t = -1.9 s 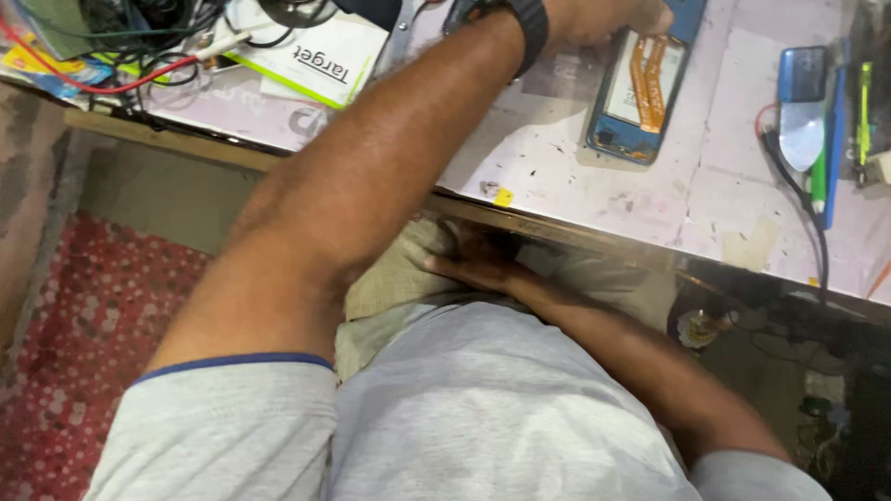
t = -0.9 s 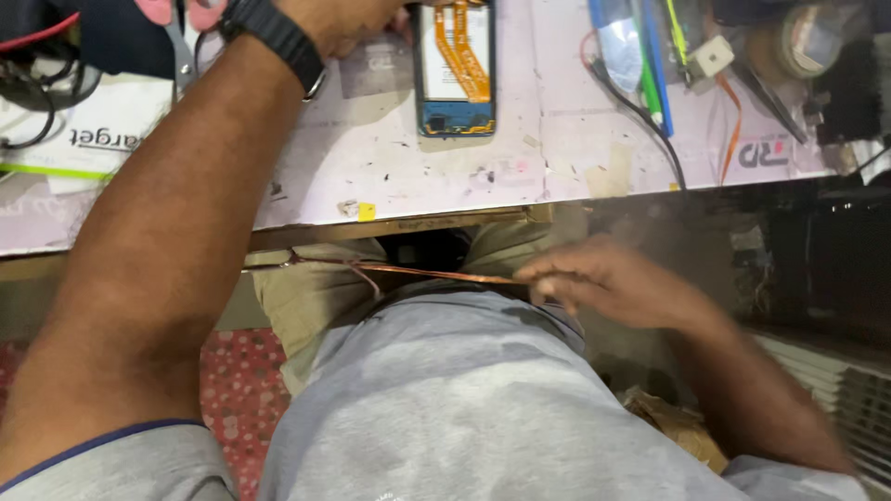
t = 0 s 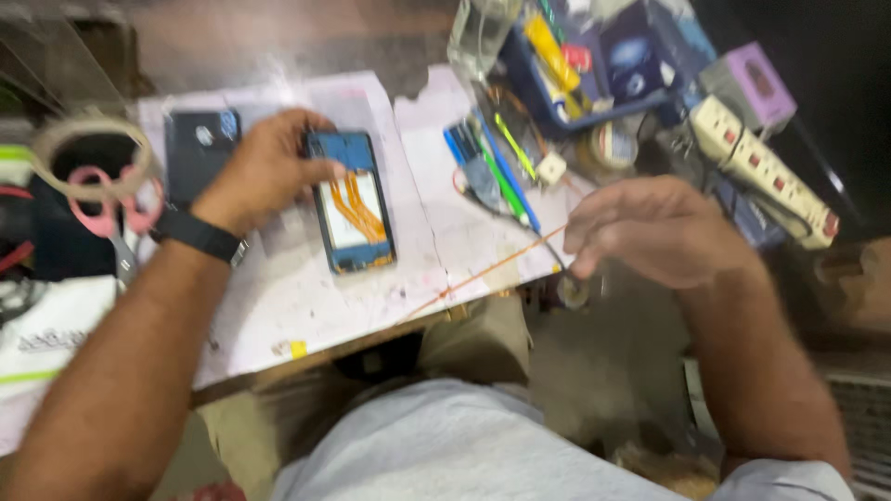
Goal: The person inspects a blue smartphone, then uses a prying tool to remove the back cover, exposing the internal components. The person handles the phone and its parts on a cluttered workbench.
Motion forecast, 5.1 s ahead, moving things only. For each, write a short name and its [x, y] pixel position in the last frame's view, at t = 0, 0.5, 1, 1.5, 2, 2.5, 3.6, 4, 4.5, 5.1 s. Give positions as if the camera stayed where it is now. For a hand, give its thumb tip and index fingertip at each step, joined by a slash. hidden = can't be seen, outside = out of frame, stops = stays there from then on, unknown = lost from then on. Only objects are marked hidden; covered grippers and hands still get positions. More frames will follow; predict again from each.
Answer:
blue smartphone without back cover: [351, 202] [355, 198] [343, 196] [345, 207] [315, 213] [322, 212] [323, 206] [323, 207] [326, 206] [330, 200]
orange cord with ejector pin: [480, 274] [378, 259] [393, 258] [412, 249] [390, 253] [391, 251] [378, 254] stops
left hand: [344, 171]/[338, 137] [345, 170]/[346, 139] [321, 161]/[331, 133] [331, 162]/[343, 140] [305, 162]/[332, 140] [315, 165]/[337, 141] [323, 164]/[332, 141] [322, 163]/[329, 138] [324, 161]/[328, 138] [331, 154]/[326, 135]
right hand: [610, 239]/[581, 221] [506, 192]/[493, 184] [449, 196]/[435, 183] [402, 180]/[398, 167] [371, 173]/[368, 161] [349, 161]/[352, 145] [359, 162]/[369, 151] [360, 160]/[371, 149] [359, 158]/[371, 147] [364, 152]/[367, 141]

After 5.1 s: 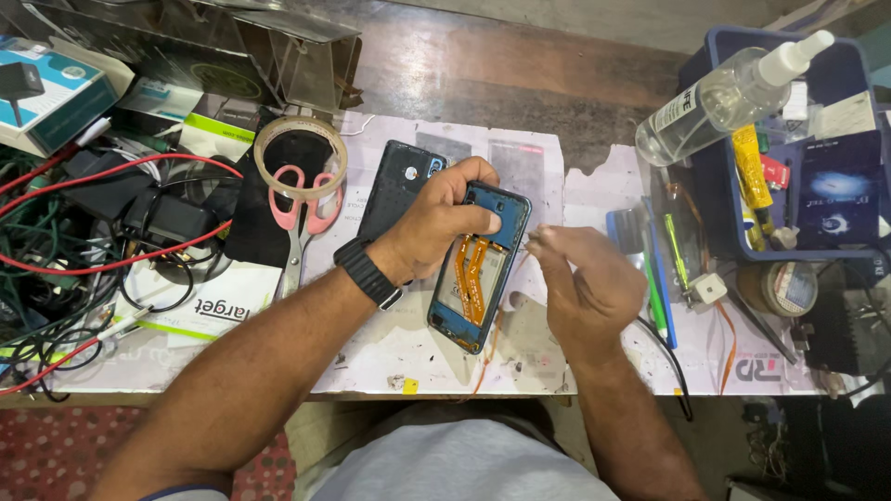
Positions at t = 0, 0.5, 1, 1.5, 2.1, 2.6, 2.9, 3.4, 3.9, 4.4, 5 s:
blue smartphone without back cover: [477, 267] [478, 265] [479, 264] [481, 262] [500, 270] [522, 272] [535, 263] [527, 266] [525, 271] [519, 267] [521, 263]
orange cord with ejector pin: [497, 328] [498, 327] [499, 326] [518, 357] stops
left hand: [495, 222]/[495, 200] [494, 221]/[493, 198] [496, 221]/[494, 199] [495, 213]/[493, 193] [485, 195]/[497, 181] [492, 197]/[496, 173] [482, 186]/[496, 181] [487, 202]/[494, 185] [486, 207]/[489, 192] [478, 203]/[484, 190] [473, 200]/[479, 185]
right hand: [537, 241]/[547, 236] [535, 239]/[547, 232] [537, 239]/[546, 230] [583, 242]/[592, 227] [542, 248]/[501, 226] [531, 263]/[511, 223] [529, 253]/[536, 208] [517, 261]/[532, 217] [511, 267]/[536, 231] [505, 265]/[533, 225] [509, 261]/[540, 219]

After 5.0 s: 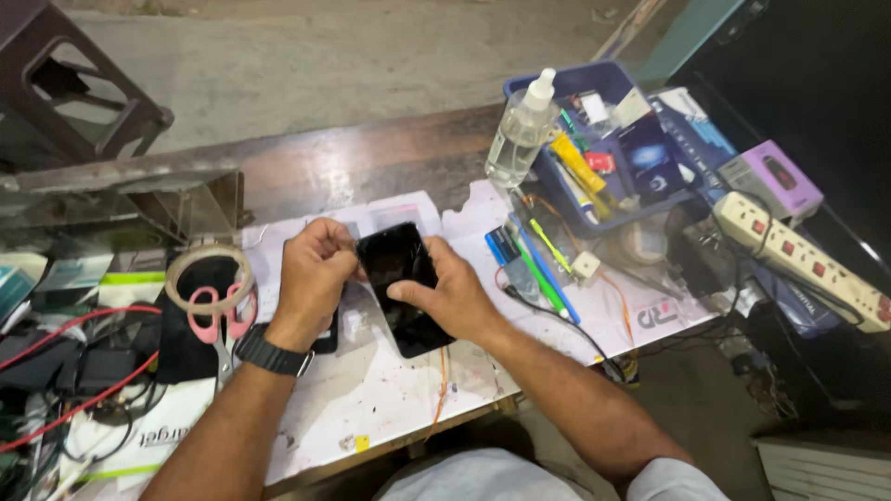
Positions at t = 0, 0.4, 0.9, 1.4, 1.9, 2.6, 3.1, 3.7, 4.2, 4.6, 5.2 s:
blue smartphone without back cover: [406, 289] [418, 281] [419, 278] [426, 272] [419, 274] [416, 276] [421, 293] [414, 279] [410, 289] stops
small blue SIM tray: hidden [370, 244] [362, 241] [287, 274] [282, 288] [296, 311] hidden hidden hidden hidden hidden
left hand: [354, 257]/[353, 244] [364, 246]/[367, 251] [352, 242]/[356, 246] [283, 275]/[277, 285] [282, 288]/[270, 292] [281, 297]/[267, 293] [383, 273]/[383, 247] [373, 260]/[362, 236] [376, 273]/[363, 248] stops
right hand: [396, 291]/[409, 253] [404, 276]/[413, 248] [405, 274]/[416, 244] [413, 268]/[421, 240] [406, 271]/[413, 242] [403, 271]/[408, 243] [426, 266]/[381, 274] [426, 285]/[383, 262] [411, 312]/[388, 248] [413, 314]/[390, 247] [415, 311]/[384, 259]

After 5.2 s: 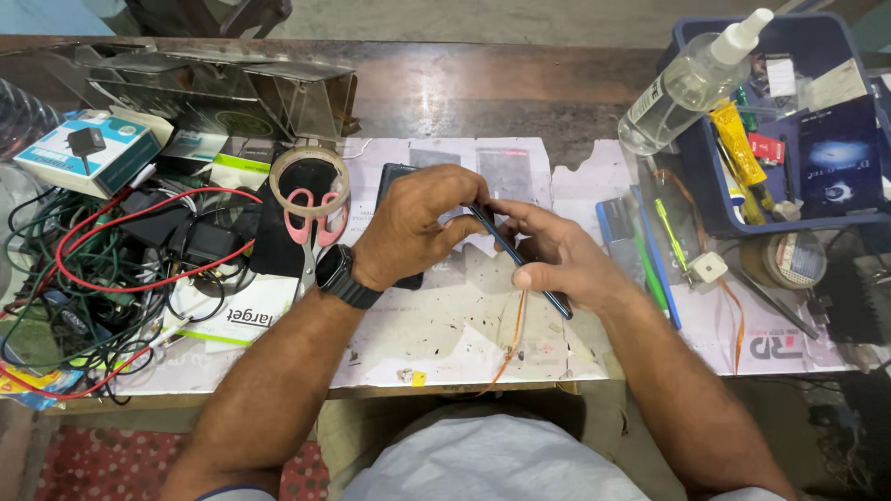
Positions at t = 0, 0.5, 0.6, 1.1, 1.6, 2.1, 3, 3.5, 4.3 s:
left hand: [485, 229]/[482, 196] [485, 235]/[478, 206] [482, 234]/[477, 201] [481, 236]/[475, 203] [479, 237]/[476, 204] [478, 236]/[474, 206] [490, 233]/[486, 207] [496, 236]/[491, 207] [485, 239]/[464, 207]

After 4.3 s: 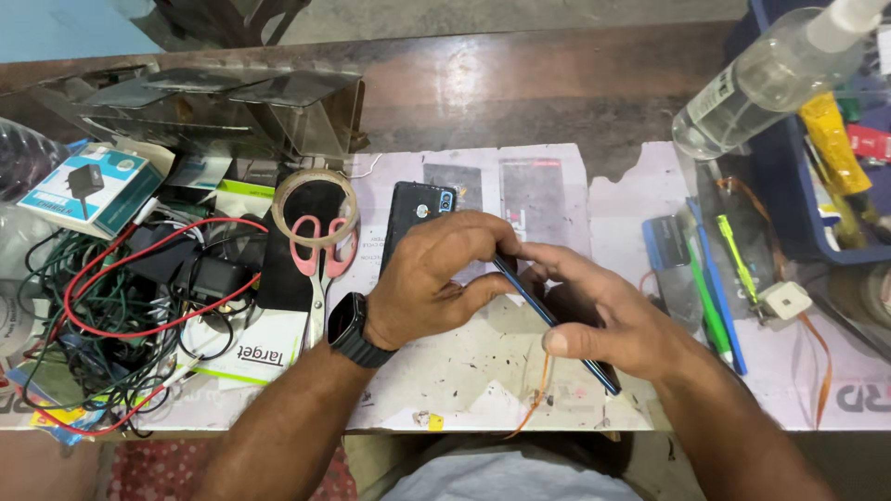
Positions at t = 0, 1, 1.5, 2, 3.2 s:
left hand: [514, 289]/[486, 257] [513, 292]/[484, 259] [522, 297]/[489, 273] [516, 297]/[502, 266] [586, 383]/[558, 344]
right hand: [557, 342]/[518, 253] [564, 344]/[516, 260] [564, 346]/[517, 259] [562, 345]/[517, 264] [577, 272]/[535, 230]

